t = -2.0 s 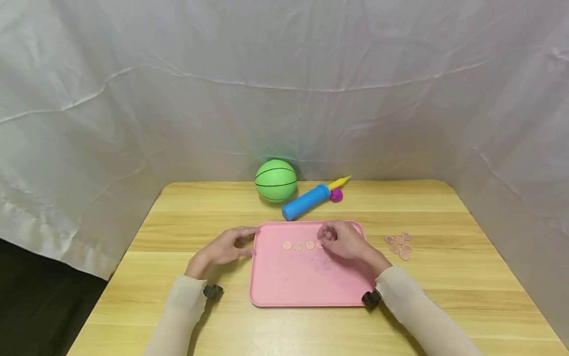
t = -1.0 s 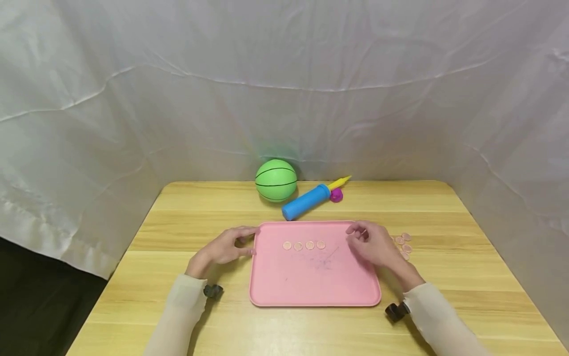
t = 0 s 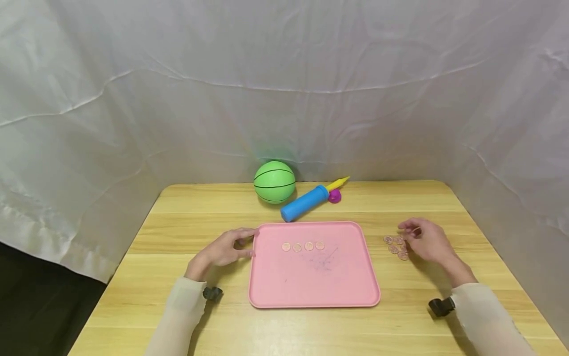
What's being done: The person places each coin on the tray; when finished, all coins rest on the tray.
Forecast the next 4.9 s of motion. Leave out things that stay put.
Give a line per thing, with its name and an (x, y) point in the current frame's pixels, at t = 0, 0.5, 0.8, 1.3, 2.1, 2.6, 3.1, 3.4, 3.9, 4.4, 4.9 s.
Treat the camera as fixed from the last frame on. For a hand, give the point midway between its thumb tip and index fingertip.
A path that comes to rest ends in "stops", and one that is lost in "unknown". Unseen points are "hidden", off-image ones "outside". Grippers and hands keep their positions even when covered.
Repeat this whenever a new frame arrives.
copper coin: hidden hidden (405, 237) (406, 236) (392, 233) (370, 235) (347, 241) (336, 242) (332, 244) stops
right hand: (403, 233) (403, 235) (403, 234) (404, 237) (393, 232) (372, 232) (348, 239) (337, 242) (335, 241) (334, 241) (347, 230)

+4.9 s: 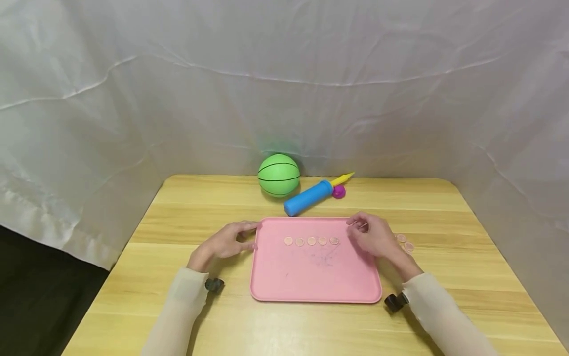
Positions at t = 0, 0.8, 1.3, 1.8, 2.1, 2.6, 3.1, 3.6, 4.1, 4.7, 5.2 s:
copper coin: (401, 238) (401, 238) (401, 238) (401, 238) (401, 237) (401, 238) (400, 236) (390, 231) (371, 232) (346, 235) (320, 240)
right hand: (350, 227) (394, 221) (403, 233) (400, 236) (398, 236) (397, 235) (396, 235) (391, 228) (372, 230) (349, 234) (322, 240)

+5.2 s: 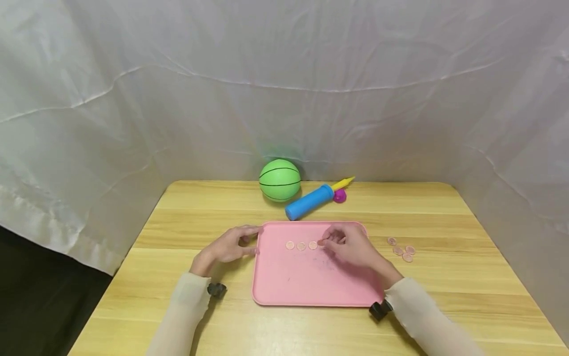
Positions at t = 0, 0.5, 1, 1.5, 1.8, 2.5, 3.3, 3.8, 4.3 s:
copper coin: (321, 243) (298, 255) (290, 257) stops
right hand: (323, 243) (299, 253) (294, 254) (307, 246) (326, 242) (379, 236) (393, 240) stops

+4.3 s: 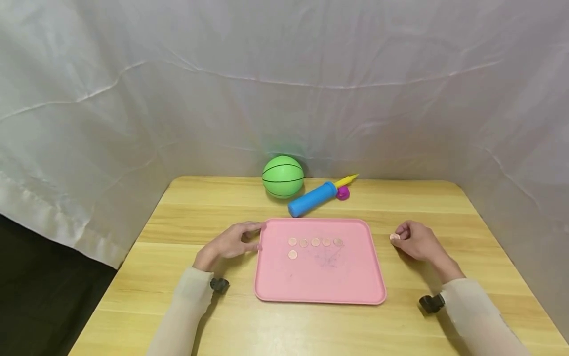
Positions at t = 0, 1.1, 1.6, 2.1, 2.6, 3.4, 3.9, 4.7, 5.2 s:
copper coin: (395, 237) (376, 235) (362, 238) (345, 242) (314, 251) (305, 254) stops
right hand: (396, 238) (379, 233) (361, 236) (348, 241) (315, 248) (308, 249) (318, 249) (363, 238) (388, 238)

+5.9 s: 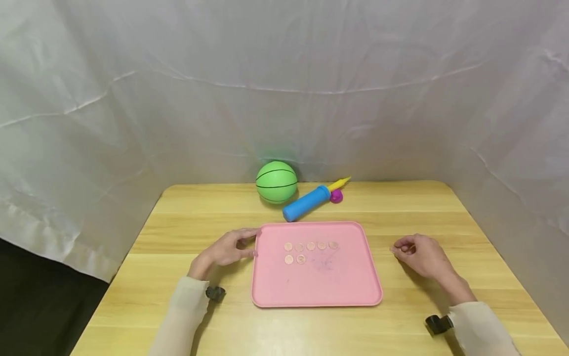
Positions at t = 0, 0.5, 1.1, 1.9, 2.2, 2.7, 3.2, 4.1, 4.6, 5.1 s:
copper coin: (395, 250) (392, 253) (388, 246) (339, 248) (326, 253) (314, 256) stops
right hand: (394, 250) (396, 250) (390, 249) (343, 247) (327, 251) (315, 255) (316, 254) (354, 247) (375, 243) (398, 241)

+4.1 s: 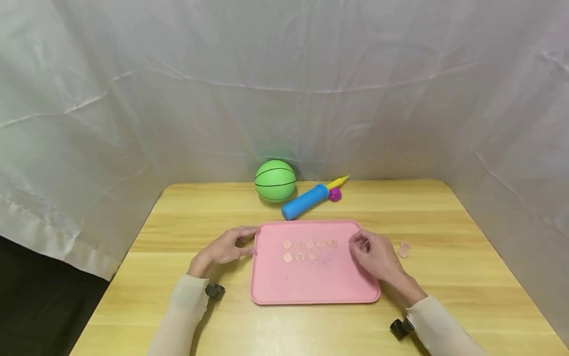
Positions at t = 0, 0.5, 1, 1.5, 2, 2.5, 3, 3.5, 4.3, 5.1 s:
copper coin: (405, 246) (405, 246) (405, 246) (405, 246) (404, 246) (404, 244) (405, 241) (407, 236) (407, 237) (392, 236)
right hand: (352, 245) (373, 241) (396, 239) (405, 244) (401, 241) (399, 237) (399, 237) (401, 237) (407, 236) (392, 232)

